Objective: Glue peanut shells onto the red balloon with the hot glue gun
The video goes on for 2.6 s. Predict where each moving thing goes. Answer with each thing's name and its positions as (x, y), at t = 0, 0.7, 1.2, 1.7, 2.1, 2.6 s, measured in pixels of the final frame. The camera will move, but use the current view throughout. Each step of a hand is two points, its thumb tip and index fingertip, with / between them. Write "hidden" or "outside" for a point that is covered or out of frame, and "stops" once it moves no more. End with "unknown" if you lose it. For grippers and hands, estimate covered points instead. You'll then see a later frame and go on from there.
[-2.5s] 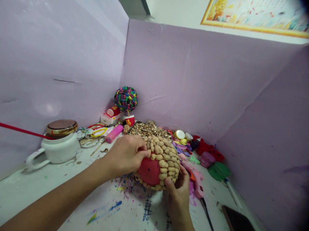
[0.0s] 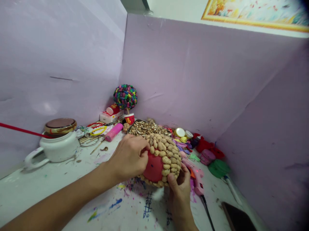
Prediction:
red balloon covered with peanut shells: (159, 160) (158, 160) (159, 160) (157, 161) (150, 160) (149, 161)
left hand: (144, 151)/(150, 154) (149, 150)/(149, 154) (152, 149)/(151, 153) (150, 140)/(147, 132) (151, 148)/(144, 132) (152, 148)/(146, 134)
right hand: (170, 172)/(179, 161) (170, 173)/(179, 160) (172, 174)/(179, 161) (176, 175)/(178, 159) (169, 174)/(170, 156) (167, 177)/(171, 156)

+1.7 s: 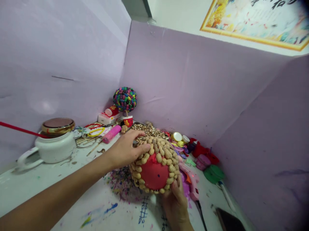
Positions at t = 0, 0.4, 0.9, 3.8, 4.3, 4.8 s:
red balloon covered with peanut shells: (154, 165) (148, 164) (147, 165) (123, 148) stops
small peanut shell piece: hidden hidden hidden hidden (163, 165) (162, 189)
left hand: (149, 144)/(146, 135) (149, 152)/(143, 136) (151, 152)/(145, 138) unknown
right hand: (173, 179)/(176, 163) (167, 179)/(168, 160) (164, 181)/(168, 160) (169, 162)/(167, 164) (166, 167)/(164, 170) (167, 196)/(162, 193)

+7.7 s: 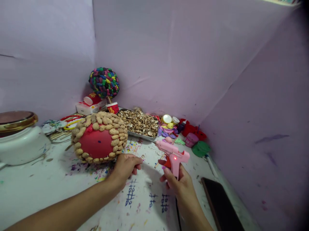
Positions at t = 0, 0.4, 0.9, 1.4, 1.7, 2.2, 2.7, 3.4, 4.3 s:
pink hot glue gun: (174, 156) (169, 165) (167, 169) stops
right hand: (164, 167)/(163, 161) (169, 178)/(163, 174) (168, 181)/(162, 175) (169, 181)/(163, 176) (168, 181)/(162, 171) stops

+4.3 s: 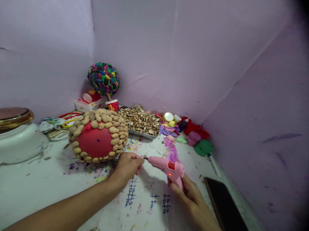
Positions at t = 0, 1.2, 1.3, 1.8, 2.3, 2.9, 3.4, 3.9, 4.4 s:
red balloon covered with peanut shells: (98, 136) (98, 136) (98, 136) (98, 136) (98, 136) (98, 136) (100, 140) (107, 149) (109, 150)
pink hot glue gun: (169, 169) (172, 167) (171, 167) (182, 158) (173, 153) (175, 159) stops
small peanut shell piece: (144, 157) (144, 157) (144, 157) (144, 157) (148, 158) (55, 81) (76, 109) (86, 127) (89, 139)
left hand: (143, 159)/(143, 165) (144, 161)/(142, 166) (144, 161)/(143, 166) (143, 161)/(142, 166) (145, 162)/(145, 170) (52, 85)/(56, 96) (76, 112)/(81, 115) (83, 131)/(88, 130) (81, 145)/(89, 145)
right hand: (170, 183)/(165, 170) (172, 181)/(167, 169) (171, 181)/(167, 169) (177, 169)/(179, 164) (176, 162)/(179, 171) (127, 124)/(134, 122) (111, 139)/(129, 124) (120, 153)/(140, 136) (118, 155)/(141, 139)

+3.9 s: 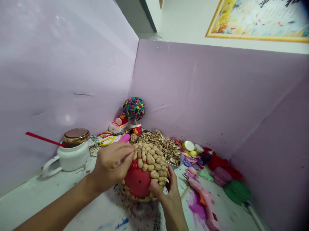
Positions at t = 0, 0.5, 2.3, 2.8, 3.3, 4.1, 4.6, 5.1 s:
red balloon covered with peanut shells: (144, 172) (146, 174) (148, 173) (151, 176) stops
small peanut shell piece: (135, 151) (140, 163) hidden hidden hidden hidden hidden hidden
left hand: (132, 155)/(137, 154) (135, 166)/(140, 168) unknown
right hand: (155, 178)/(167, 164) (154, 181)/(168, 168) (163, 184)/(169, 166) (176, 180)/(176, 175) (171, 181)/(169, 178) (169, 182)/(167, 185) (169, 181)/(169, 186) (171, 179)/(170, 184)

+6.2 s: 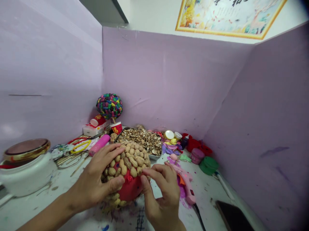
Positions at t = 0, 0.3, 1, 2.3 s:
red balloon covered with peanut shells: (126, 174) (125, 173) (120, 167) (110, 160)
left hand: (122, 175)/(124, 149) (121, 174)/(124, 148) (108, 152)/(113, 139) (99, 147)/(106, 136)
right hand: (148, 178)/(144, 173) (147, 179)/(141, 170) (130, 182)/(145, 156) (177, 152)/(178, 149)

